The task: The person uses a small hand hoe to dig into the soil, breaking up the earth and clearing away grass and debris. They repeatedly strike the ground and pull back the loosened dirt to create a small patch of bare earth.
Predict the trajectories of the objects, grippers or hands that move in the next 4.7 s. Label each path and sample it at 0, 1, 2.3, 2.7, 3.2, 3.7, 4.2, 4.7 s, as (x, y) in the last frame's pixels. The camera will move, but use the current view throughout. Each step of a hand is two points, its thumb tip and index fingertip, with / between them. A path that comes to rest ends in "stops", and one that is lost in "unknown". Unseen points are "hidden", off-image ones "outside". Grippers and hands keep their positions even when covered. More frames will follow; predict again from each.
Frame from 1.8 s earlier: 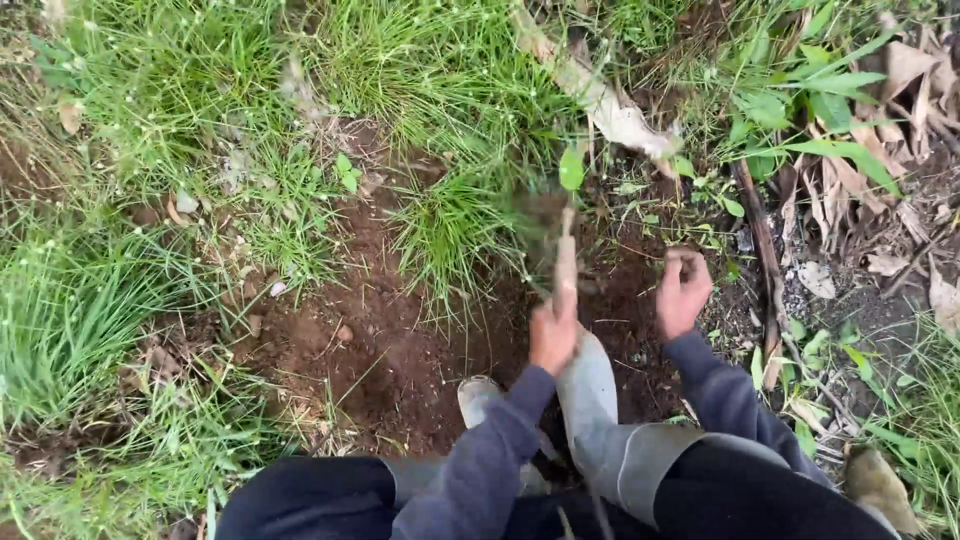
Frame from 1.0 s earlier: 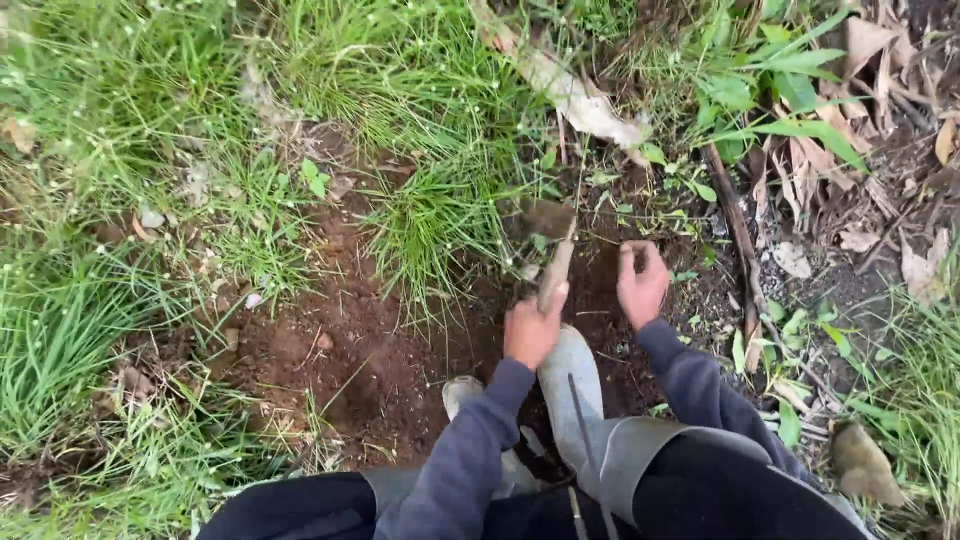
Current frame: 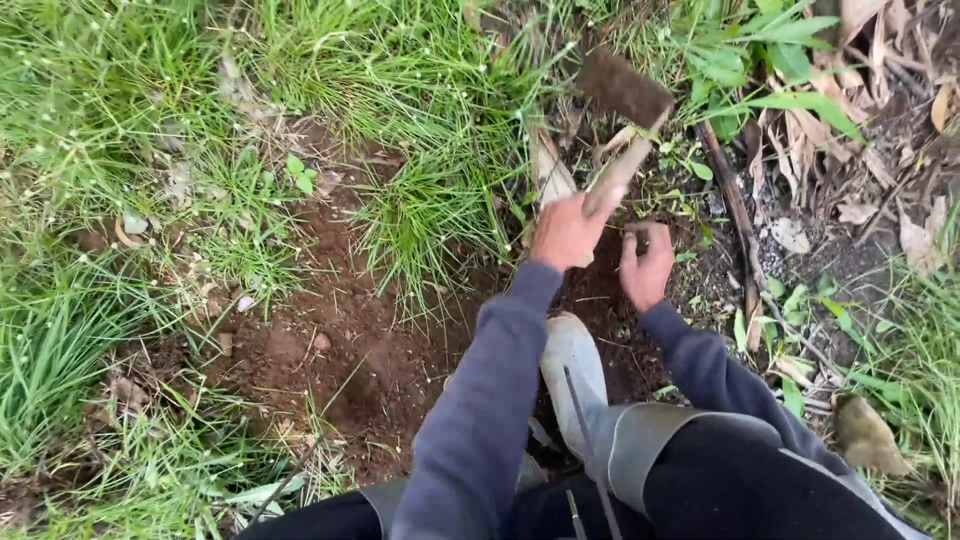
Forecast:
small hand hoe with wooden handle: (633, 150) (529, 219) (339, 182) (336, 169) (334, 175) stops
long pale dried leaf sheath: (552, 172) (514, 234) (508, 238) (501, 275) (536, 297) (676, 96) (633, 84) (633, 84)
left hand: (607, 198)/(599, 224) (532, 250)/(531, 274) (357, 213)/(333, 222) (370, 191)/(337, 204) (347, 205)/(326, 218) (346, 203)/(317, 215) (353, 192)/(322, 218) (350, 201)/(323, 217)
right hand: (634, 233)/(627, 228) (646, 232)/(640, 225) (506, 232)/(544, 182) (449, 229)/(506, 172) (505, 268)/(510, 236) (676, 30)/outside (574, 222)/(553, 203) (670, 70)/(656, 5)

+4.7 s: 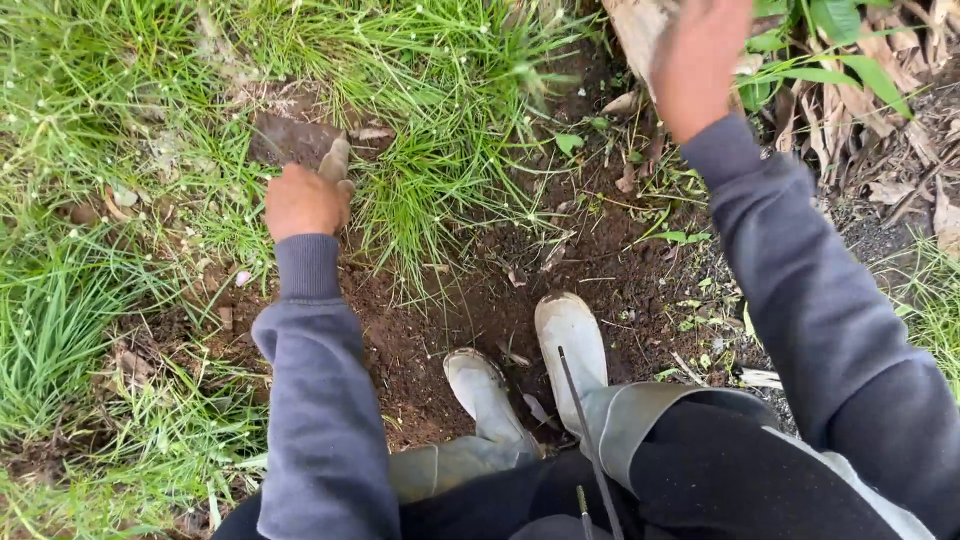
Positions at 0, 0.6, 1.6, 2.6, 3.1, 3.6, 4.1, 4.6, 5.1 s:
small hand hoe with wooden handle: (330, 158) (333, 157) (371, 174) (621, 194) (542, 269) (400, 141) (383, 180) (381, 178) (564, 162)
left hand: (351, 182)/(324, 198) (355, 183)/(321, 191) (409, 209)/(404, 227) (603, 247)/(576, 251) (533, 300)/(502, 295) (422, 198)/(400, 210) (406, 218)/(393, 233) (403, 216)/(390, 226) (548, 220)/(522, 212)
right hand: (709, 40)/outside (568, 107)/(567, 138) (627, 129)/(636, 103) (670, 146)/(671, 131) (672, 151)/(673, 139) (494, 268)/(502, 177) (567, 195)/(556, 190) (557, 272)/(533, 264) (666, 137)/(673, 110)

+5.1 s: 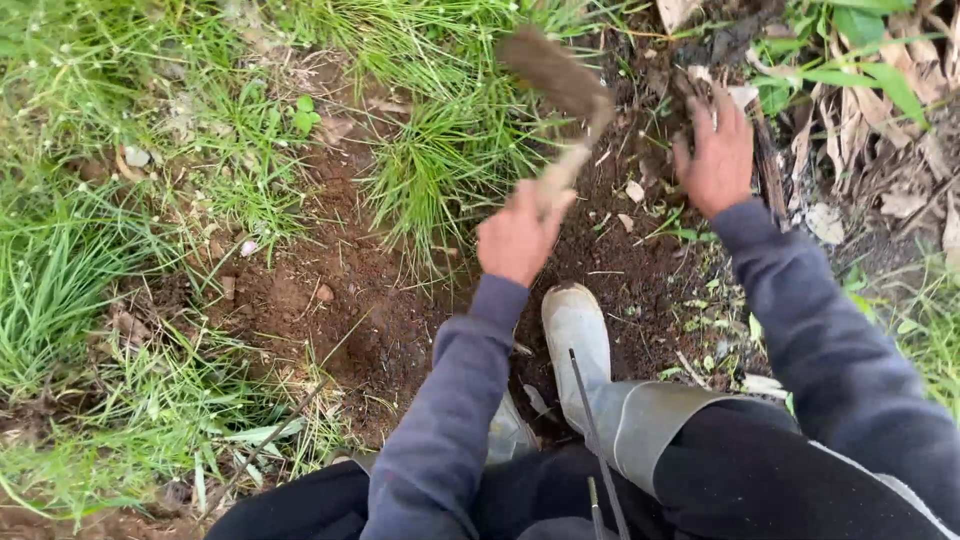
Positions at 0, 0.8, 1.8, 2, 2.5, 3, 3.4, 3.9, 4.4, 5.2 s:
small hand hoe with wooden handle: (582, 143) (541, 160) (405, 156) (403, 158) (446, 209) (373, 209) (444, 158) (412, 156) (414, 173) (395, 88)
left hand: (563, 200)/(536, 192) (537, 205)/(514, 209) (416, 192)/(417, 213) (411, 194)/(421, 213) (462, 248)/(467, 244) (421, 238)/(416, 238) (457, 207)/(456, 221) (431, 216)/(433, 223) (430, 205)/(445, 227) (417, 163)/(436, 175)
right hand: (682, 130)/(691, 102) (665, 163)/(676, 133) (502, 263)/(483, 221) (527, 253)/(511, 241) (511, 141)/(512, 117) (457, 205)/(453, 188) (504, 249)/(493, 226) (515, 309)/(521, 294) (516, 298)/(522, 288) (521, 308)/(525, 302)

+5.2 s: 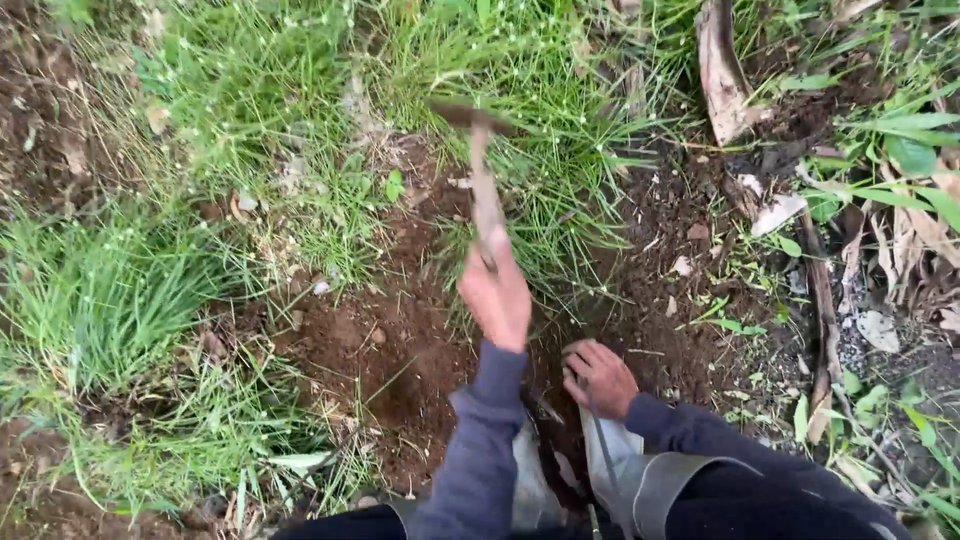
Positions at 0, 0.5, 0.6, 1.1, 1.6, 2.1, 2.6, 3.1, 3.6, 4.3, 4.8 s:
small hand hoe with wooden handle: (482, 172) (467, 249) (457, 262) (463, 269) (360, 192) (444, 250) (415, 207) (395, 204) (386, 224) (374, 226) (387, 219)
clump of green grass: (510, 247) (510, 247) (510, 247) (510, 247) (510, 247) (510, 247) (491, 286) (552, 338) (655, 352) (640, 58) (640, 58)
left hand: (492, 237)/(505, 246) (486, 257)/(510, 273) (481, 301)/(517, 313) (477, 310)/(518, 323) (409, 255)/(454, 255) (466, 306)/(488, 313) (422, 228)/(395, 243) (386, 201)/(369, 220) (381, 222)/(364, 248) (382, 226)/(351, 249) (393, 238)/(391, 216)
right hand: (563, 371)/(568, 366) (554, 328)/(559, 315) (562, 368)/(567, 355) (563, 369)/(567, 361) (562, 363)/(567, 356) (555, 350)/(563, 335) (485, 261)/(504, 278) (564, 322)/(570, 326) (686, 302)/(689, 313) (472, 227)/(460, 188) (521, 119)/(512, 104)

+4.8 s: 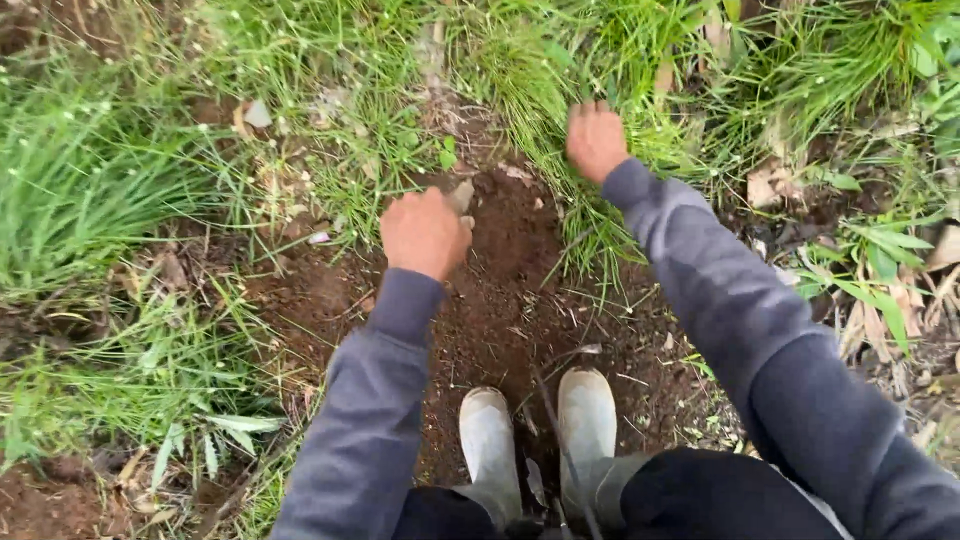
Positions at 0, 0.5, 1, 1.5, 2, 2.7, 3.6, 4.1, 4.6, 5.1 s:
small hand hoe with wooden handle: (458, 198) (454, 217) (594, 289) (451, 345) (531, 343) (538, 330) (555, 354) (560, 326) (572, 336) (687, 352)
left hand: (462, 221)/(459, 196) (457, 245)/(427, 249) (556, 334)/(540, 327) (446, 396)/(420, 412) (509, 386)/(487, 393) (510, 386)/(482, 404) (523, 372)/(488, 402) (525, 359)/(500, 381) (535, 364)/(517, 376) (614, 387)/(592, 369)
right hand: (588, 133)/(582, 115) (635, 282)/(597, 239) (650, 302)/(650, 287) (669, 308)/(670, 302) (668, 312)/(677, 306) (678, 310)/(683, 302) (701, 303)/(698, 299) (707, 296)/(707, 295) (715, 310)/(715, 303) (696, 319)/(702, 296)

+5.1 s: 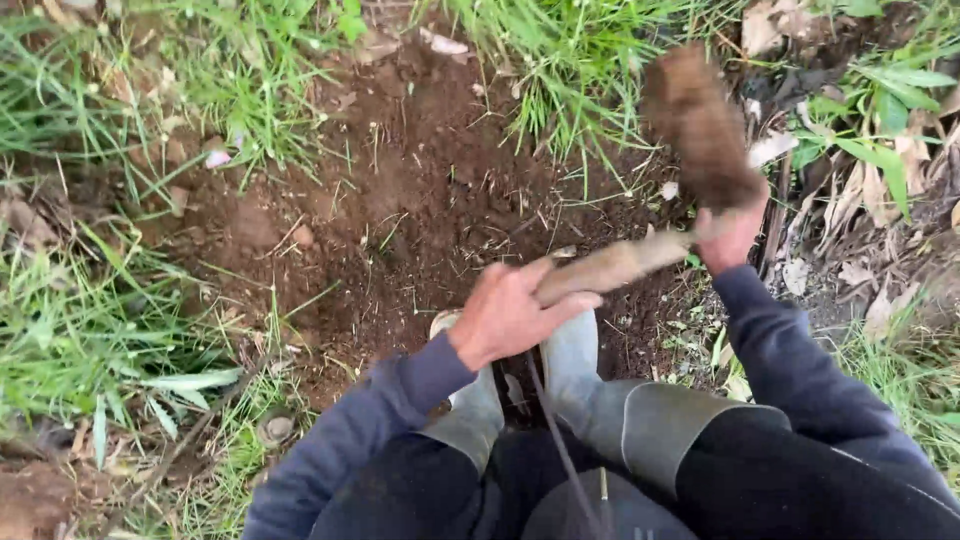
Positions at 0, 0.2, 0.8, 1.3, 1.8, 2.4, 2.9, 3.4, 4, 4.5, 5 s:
small hand hoe with wooden handle: (672, 243) (513, 232) (665, 258) (506, 261) (496, 292) (514, 219) (541, 230) (622, 243) (544, 229) (534, 261) (485, 249)
left hand: (586, 295)/(561, 276) (479, 282)/(454, 285) (577, 300)/(545, 282) (468, 314)/(442, 356) (461, 331)/(436, 365) (493, 274)/(476, 295) (512, 283)/(480, 299) (556, 283)/(522, 298) (522, 267)/(499, 260) (516, 302)/(480, 322) (469, 288)/(429, 302)
right hand: (681, 205)/(688, 178) (719, 178)/(722, 161) (711, 215)/(724, 202) (712, 195)/(718, 190) (711, 201)/(713, 196) (705, 202)/(716, 190) (703, 199)/(720, 189) (737, 213)/(737, 210) (673, 147)/(676, 138) (717, 173)/(716, 169) (715, 167)/(715, 164)

